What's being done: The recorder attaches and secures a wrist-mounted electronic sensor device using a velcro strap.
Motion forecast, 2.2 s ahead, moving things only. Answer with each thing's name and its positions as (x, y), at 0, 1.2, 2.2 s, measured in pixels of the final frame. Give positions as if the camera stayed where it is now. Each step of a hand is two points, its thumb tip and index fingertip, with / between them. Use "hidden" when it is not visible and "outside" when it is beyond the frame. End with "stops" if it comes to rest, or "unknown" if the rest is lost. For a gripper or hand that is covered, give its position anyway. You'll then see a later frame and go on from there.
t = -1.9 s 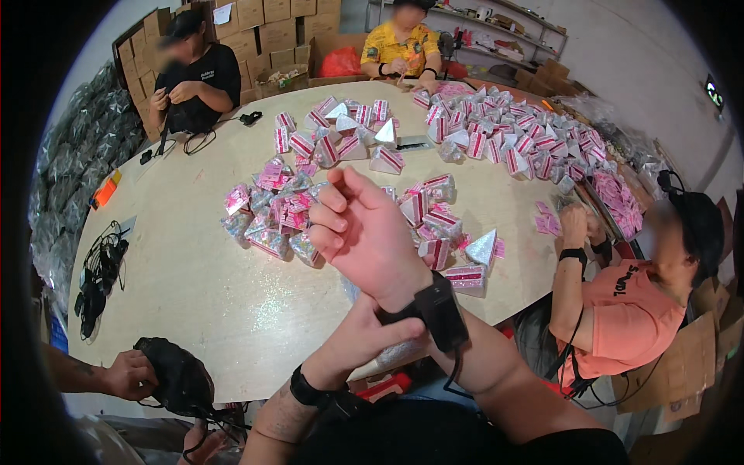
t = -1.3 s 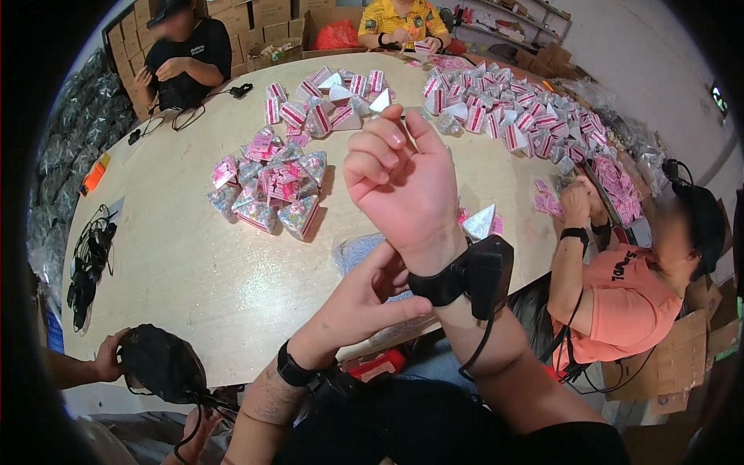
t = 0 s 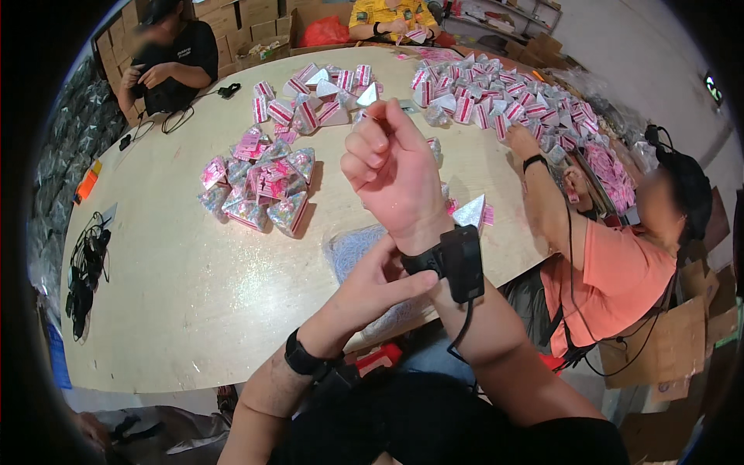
black sensor device with velcro strap: (462, 264) (414, 302) (435, 283)
left hand: (431, 275)/(431, 235) (411, 275)/(430, 224) (403, 247)/(430, 231)
right hand: (393, 103)/(370, 115) (396, 102)/(369, 109) (416, 88)/(392, 100)

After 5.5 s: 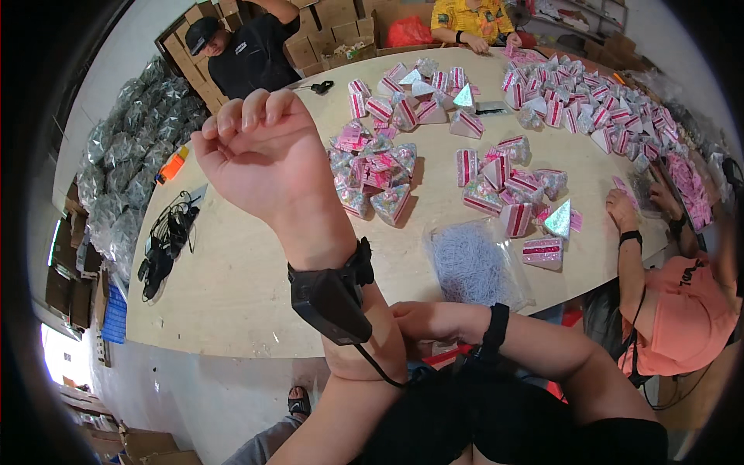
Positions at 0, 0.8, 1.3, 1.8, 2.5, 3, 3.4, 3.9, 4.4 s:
black sensor device with velcro strap: hidden hidden hidden (579, 347) (577, 334) (549, 314) (542, 317) (552, 306) (550, 306)
left hand: (198, 127)/(209, 139) (367, 152)/(370, 168) (417, 175)/(426, 188) (525, 262)/(527, 257) (530, 325)/(572, 314) (529, 333)/(558, 279) (528, 339)/(555, 292) (536, 330)/(549, 272) (535, 308)/(536, 242)
right hand: (381, 332)/(377, 346) (433, 313)/(397, 298) (451, 315)/(407, 297) (579, 177)/(553, 152) (523, 195)/(515, 198) (490, 187)/(483, 191) (489, 187)/(483, 191) (528, 165)/(525, 183) (587, 156)/(570, 202)

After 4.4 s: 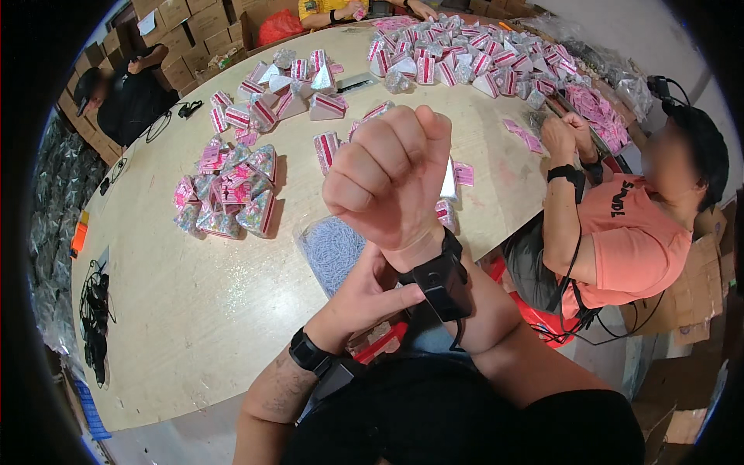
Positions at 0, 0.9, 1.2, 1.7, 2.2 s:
black sensor device with velcro strap: (444, 287) (445, 285) (438, 290) (400, 315) (396, 307)
left hand: (424, 295)/(410, 218) (441, 308)/(413, 237) (426, 303)/(412, 239) (233, 199)/(269, 182) (385, 285)/(399, 268)
right hand: (426, 102)/(420, 167) (393, 119)/(393, 173) (397, 112)/(398, 169) (348, 135)/(362, 192) (334, 142)/(347, 184)

